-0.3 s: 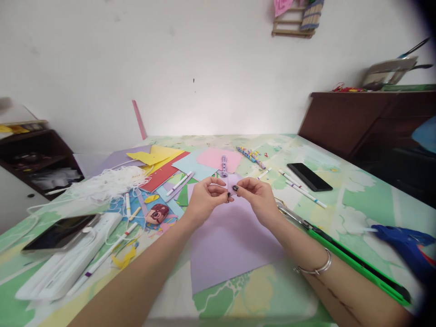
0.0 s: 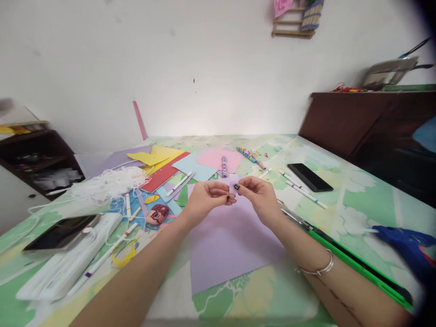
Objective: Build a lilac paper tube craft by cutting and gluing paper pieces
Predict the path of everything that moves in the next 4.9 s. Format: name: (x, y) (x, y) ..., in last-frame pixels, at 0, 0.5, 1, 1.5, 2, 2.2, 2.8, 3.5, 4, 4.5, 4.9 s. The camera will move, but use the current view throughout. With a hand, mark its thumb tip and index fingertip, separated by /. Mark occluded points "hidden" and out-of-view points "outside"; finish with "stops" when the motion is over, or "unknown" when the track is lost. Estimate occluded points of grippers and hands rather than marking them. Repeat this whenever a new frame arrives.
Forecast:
small lilac paper piece: (233, 184) (225, 188) (227, 187) (215, 184) (215, 179) (214, 178) (210, 175) (203, 169) (202, 170) (202, 171) (205, 172)
gold-handled scissors: (277, 203) (277, 203) (277, 203) (277, 203) (277, 203) (268, 203) (262, 161) (200, 188) (191, 195) (195, 195) (202, 194)
green utility knife: (334, 246) (334, 246) (334, 246) (329, 244) (326, 230) (325, 225) stops
left hand: (234, 196)/(230, 190) (232, 190)/(225, 194) (227, 188)/(224, 192) (217, 180)/(208, 176) (217, 180)/(217, 173) (215, 180)/(213, 171) (210, 175)/(206, 171) (198, 172)/(193, 168) (198, 172)/(195, 169) (197, 173)/(193, 170) (201, 174)/(197, 172)
right hand: (236, 187)/(238, 189) (228, 197)/(230, 199) (234, 197)/(230, 199) (318, 238)/(320, 232) (290, 202)/(291, 203) (266, 200)/(272, 200) (252, 169)/(255, 161) (222, 183)/(214, 197) (217, 191)/(210, 208) (218, 190)/(211, 207) (220, 188)/(211, 204)

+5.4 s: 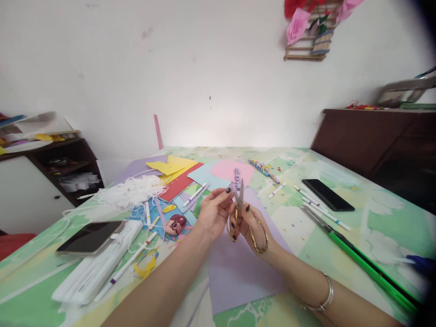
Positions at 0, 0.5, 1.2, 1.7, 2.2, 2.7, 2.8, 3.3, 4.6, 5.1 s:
small lilac paper piece: (232, 189) (232, 189) (231, 188) (235, 197) (237, 196) (242, 196) stops
gold-handled scissors: (239, 210) (240, 209) (249, 207) (259, 213) stops
left hand: (229, 192)/(224, 191) (231, 191)/(224, 191) (230, 190)/(223, 188) (237, 201)/(231, 192) (235, 198)/(231, 196) (245, 199)/(240, 195) (243, 200)/(239, 196) (246, 203)/(245, 201) stops
right hand: (244, 203)/(236, 216) (242, 205)/(235, 217) (242, 197)/(240, 208) (263, 210)/(253, 203) (249, 201)/(245, 201) stops

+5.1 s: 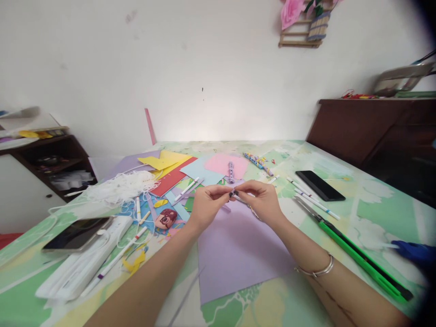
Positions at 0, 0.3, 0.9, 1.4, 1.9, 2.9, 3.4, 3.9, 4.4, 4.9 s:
gold-handled scissors: (250, 207) (250, 207) (250, 207) (250, 207) (250, 207) (250, 207) (250, 207) (250, 207) (257, 210) (262, 193)
lilac paper strip: (226, 209) (226, 209) (226, 209) (226, 209) (226, 209) (210, 200) (203, 196) (201, 192) stops
left hand: (236, 194)/(236, 190) (235, 195)/(234, 188) (234, 196)/(232, 190) (237, 196)/(233, 192) (238, 196)/(235, 195) (235, 197)/(231, 200) (241, 205)/(237, 209) (239, 195)/(239, 202) (240, 193)/(236, 195) (234, 190)/(234, 191)
right hand: (238, 192)/(236, 191) (236, 192)/(235, 191) (237, 193)/(235, 194) (237, 193)/(235, 195) (238, 192)/(236, 195) (234, 192)/(234, 197) (239, 195)/(237, 199) (250, 196)/(245, 197) (260, 217)/(258, 210) (254, 202)/(260, 205)

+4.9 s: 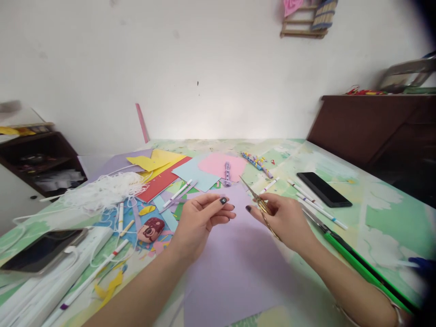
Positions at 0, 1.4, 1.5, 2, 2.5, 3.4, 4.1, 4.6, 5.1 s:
gold-handled scissors: (262, 204) (246, 222) (246, 222) (246, 222) (247, 220) (248, 220) (248, 219) (249, 219) (252, 214)
right hand: (252, 212)/(258, 214) (241, 226)/(252, 235) (242, 226)/(252, 235) (242, 225)/(252, 236) (243, 223)/(253, 234) (244, 223)/(254, 232) unknown

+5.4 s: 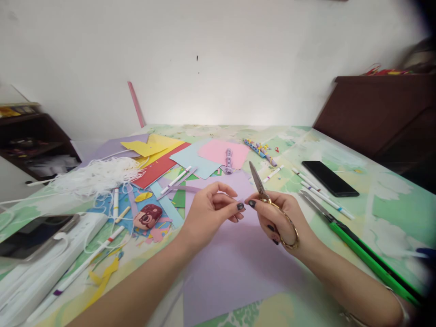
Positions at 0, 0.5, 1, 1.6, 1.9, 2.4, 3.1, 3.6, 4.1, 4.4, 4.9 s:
small lilac paper piece: (245, 203) (250, 211) (249, 212) (237, 195) (237, 195) (238, 196) (236, 194) (234, 193) stops
gold-handled scissors: (265, 199) (262, 199) (258, 205) (253, 212) stops
left hand: (246, 203)/(238, 199) (253, 213)/(254, 205) (251, 210)/(254, 214) (240, 193)/(237, 194) (240, 194)/(236, 195) (240, 195)/(237, 196) (238, 194)/(233, 194) (236, 194)/(234, 194) (235, 194)/(231, 191) stops
right hand: (252, 200)/(249, 206) (253, 207)/(269, 222) (250, 212)/(267, 228) (247, 219)/(256, 222) (248, 218)/(256, 221) (249, 217)/(255, 220) (250, 214)/(259, 224) stops

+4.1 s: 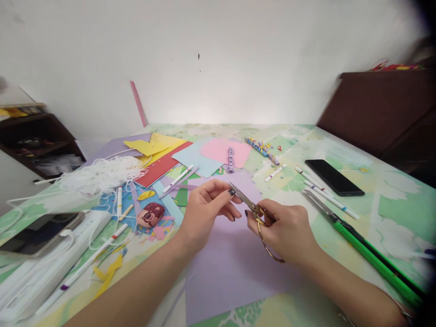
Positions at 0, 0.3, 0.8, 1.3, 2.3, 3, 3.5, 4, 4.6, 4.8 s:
small lilac paper piece: (235, 191) (235, 191) (234, 191) (235, 192) (249, 206) (238, 192) (241, 197) (245, 200) (251, 202) (251, 202)
gold-handled scissors: (257, 210) (257, 210) (257, 210) (263, 205) (266, 203) (258, 211) (254, 212) (269, 207) (271, 200) (272, 199)
left hand: (237, 193)/(233, 190) (236, 192)/(232, 190) (236, 191)/(232, 191) (237, 192)/(234, 191) (250, 210)/(257, 209) (237, 193)/(236, 192) (240, 196)/(240, 194) (247, 201)/(245, 200) (254, 220)/(252, 206) (254, 215)/(251, 206)
right hand: (253, 213)/(263, 224) (253, 212)/(262, 224) (253, 213)/(263, 225) (257, 207)/(272, 221) (251, 211)/(255, 211) (248, 220)/(261, 221) (248, 221)/(261, 225) (251, 211)/(257, 215) (254, 203)/(258, 209) (255, 201)/(257, 209)

